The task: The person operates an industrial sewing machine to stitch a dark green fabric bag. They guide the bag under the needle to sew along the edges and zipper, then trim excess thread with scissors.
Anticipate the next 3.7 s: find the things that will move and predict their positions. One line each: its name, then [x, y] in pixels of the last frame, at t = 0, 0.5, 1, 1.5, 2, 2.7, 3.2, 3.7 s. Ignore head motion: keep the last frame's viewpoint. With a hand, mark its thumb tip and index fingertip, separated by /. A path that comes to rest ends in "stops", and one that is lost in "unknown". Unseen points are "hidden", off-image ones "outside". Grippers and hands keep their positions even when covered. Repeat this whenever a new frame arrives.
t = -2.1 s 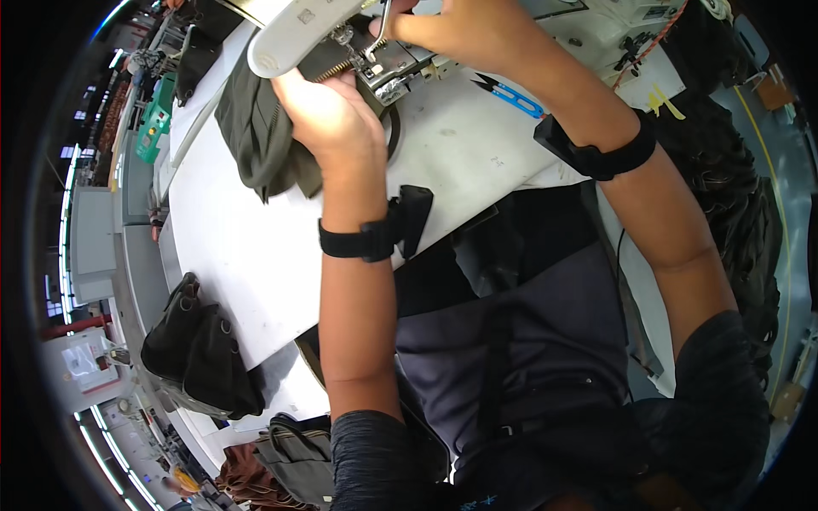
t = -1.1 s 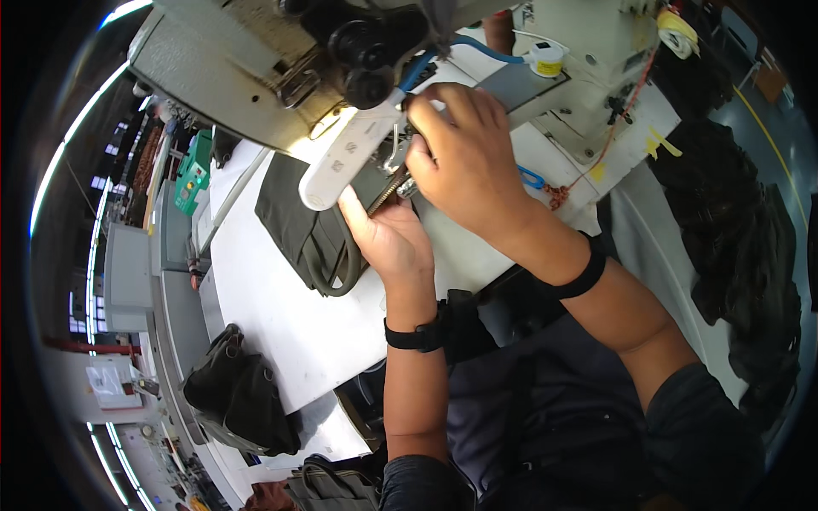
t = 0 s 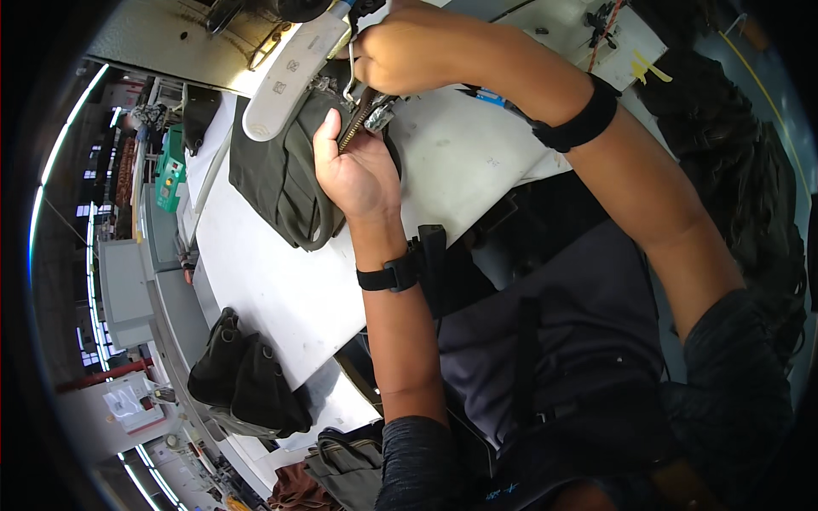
dark green zippered fabric bag: [291, 172] [293, 171] [285, 175] [286, 172] [286, 170] [294, 164] [277, 152] [272, 146]
left hand: [322, 112]/[343, 88] [326, 112]/[347, 93] [321, 123]/[335, 107] [339, 127]/[343, 107] [347, 129]/[346, 109] [361, 143]/[368, 129] [379, 146]/[350, 146] [337, 146]/[324, 141]
right hand: [361, 76]/[380, 71] [344, 74]/[369, 63] [348, 68]/[360, 54] [362, 73]/[363, 53] [368, 75]/[364, 53] [360, 72]/[362, 50] stops

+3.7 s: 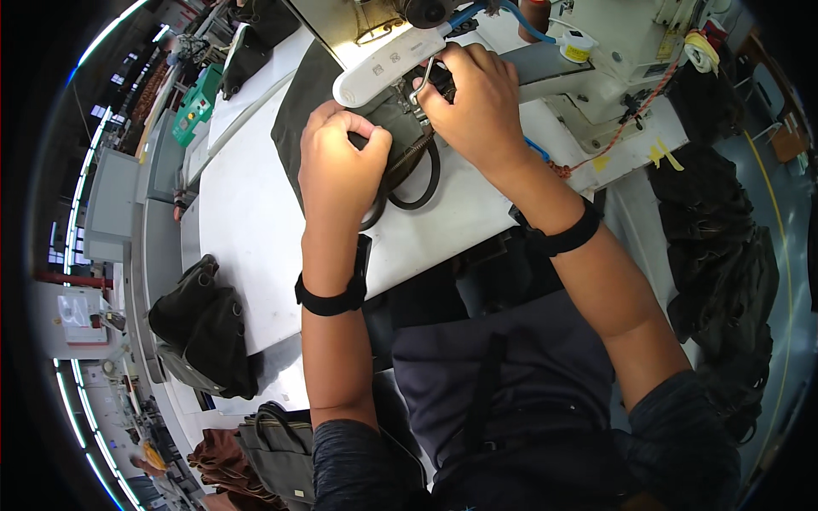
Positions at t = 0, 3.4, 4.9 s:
dark green zippered fabric bag: [322, 115] [332, 138] [334, 139]
left hand: [379, 137]/[368, 129] [389, 145]/[406, 117] [384, 156]/[402, 121]

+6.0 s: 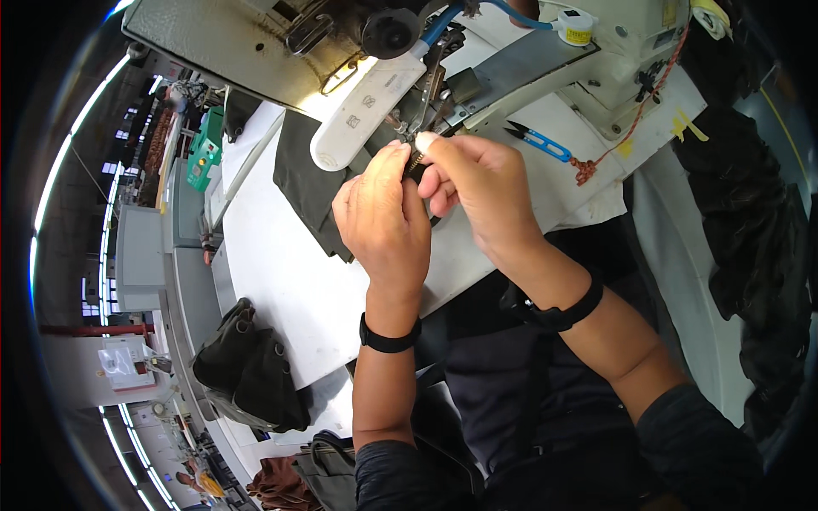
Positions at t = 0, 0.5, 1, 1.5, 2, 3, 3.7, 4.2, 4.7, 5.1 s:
left hand: [402, 177]/[405, 148] [406, 168]/[404, 151] [406, 165]/[407, 153] [406, 167]/[407, 153] [401, 168]/[408, 153] [409, 162]/[410, 149] [405, 160]/[405, 150] stops
right hand: [428, 140]/[425, 167] [453, 118]/[447, 95] [445, 133]/[435, 121] [441, 122]/[437, 117] [438, 136]/[435, 132] [419, 111]/[430, 132] [420, 116]/[426, 133] [420, 115]/[429, 134] [420, 115]/[430, 135] [418, 115]/[425, 130]

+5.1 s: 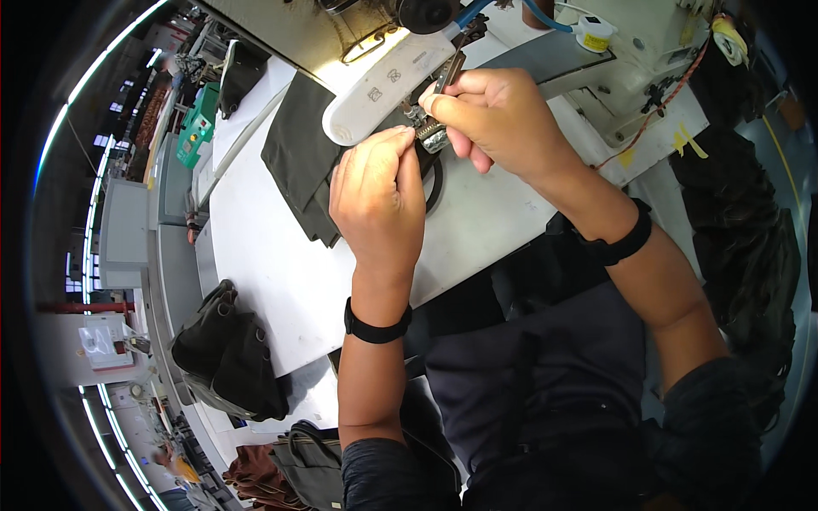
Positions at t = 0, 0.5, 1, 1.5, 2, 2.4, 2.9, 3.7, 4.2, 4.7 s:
dark green zippered fabric bag: [313, 156] [312, 152] [312, 159] [352, 193] [356, 222] [417, 266] [419, 269] [421, 268] [412, 252] [438, 234]
left hand: [406, 145]/[409, 135] [402, 145]/[408, 136] [402, 142]/[407, 135] [378, 115]/[398, 97] [379, 131]/[371, 125] [385, 158]/[369, 172] [400, 132]/[401, 131] [405, 135]/[406, 127] [386, 101]/[399, 96] [424, 88]/[416, 89]
right hand: [428, 102]/[432, 119] [512, 123]/[499, 100] [500, 212]/[492, 204] [491, 185]/[484, 164] [430, 88]/[423, 107] [427, 99]/[422, 105] [490, 193]/[471, 193] [471, 217]/[480, 243] [458, 185]/[458, 201] [488, 162]/[482, 163]

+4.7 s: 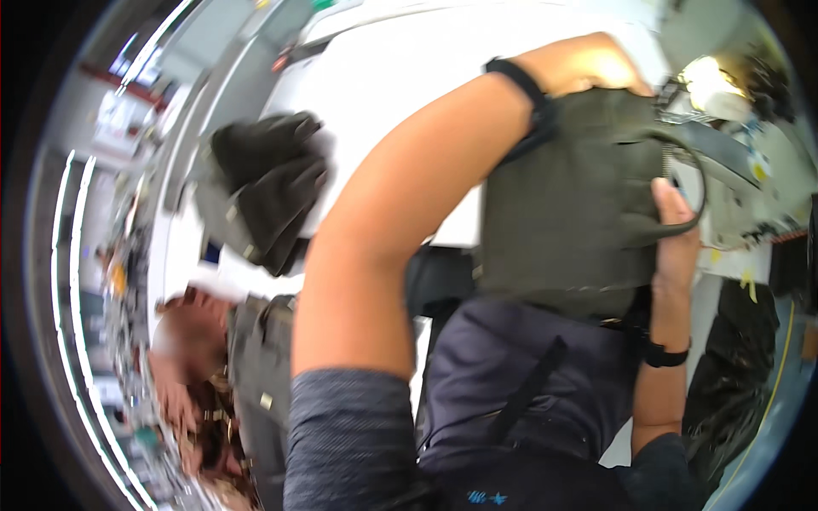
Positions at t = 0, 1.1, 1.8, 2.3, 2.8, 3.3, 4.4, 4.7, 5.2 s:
dark green zippered fabric bag: [575, 204] [629, 209] [625, 205] [628, 206] [627, 208] [621, 204] [634, 192] [628, 185] [628, 169]
left hand: [650, 97]/[632, 91] [622, 264]/[642, 273] [621, 274]/[637, 279] [617, 271]/[637, 280] [607, 277]/[628, 284] [605, 296]/[636, 283] [628, 297]/[646, 204] [636, 308]/[637, 221] [650, 281]/[637, 200]
right hand: [658, 183]/[646, 180] [652, 244]/[625, 259] [649, 258]/[623, 286] [648, 263]/[635, 294] [644, 262]/[630, 291] [638, 253]/[615, 276] [658, 262]/[640, 295] [649, 265]/[638, 304] [654, 244]/[643, 285]

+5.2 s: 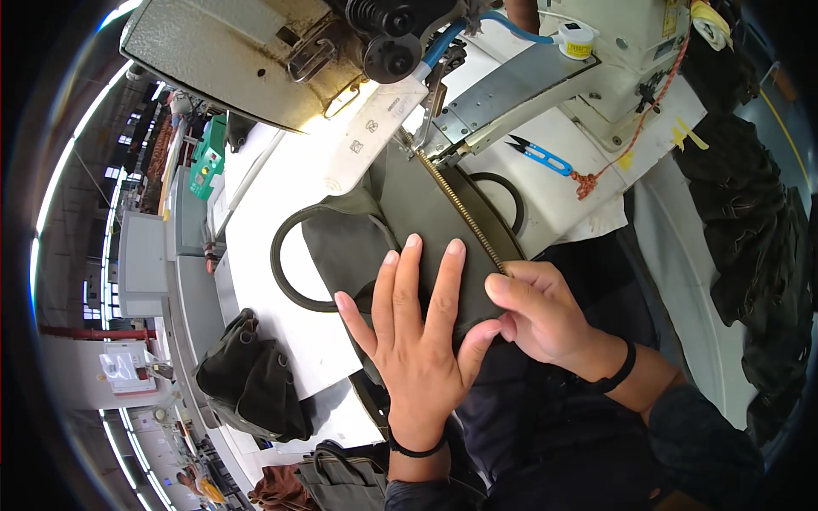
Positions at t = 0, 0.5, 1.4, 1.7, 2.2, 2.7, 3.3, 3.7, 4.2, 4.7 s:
dark green zippered fabric bag: [409, 243] [391, 223] [370, 212] [360, 208] [339, 195] [340, 197] [337, 194] [333, 191] [332, 197] [329, 197]
left hand: [503, 318]/[447, 251] [480, 279]/[430, 219] [455, 239]/[402, 183] [427, 211]/[387, 164] [436, 210]/[414, 173] [412, 200]/[415, 186] [414, 189]/[415, 174] [405, 176]/[406, 162] stops
right hand: [490, 276]/[512, 315] [475, 240]/[492, 278] [444, 203]/[460, 237] [428, 182]/[444, 217] [427, 165]/[441, 200] [439, 177]/[433, 194] [431, 167]/[428, 184] [441, 150]/[435, 166] [425, 129]/[427, 151] [425, 129]/[427, 152]

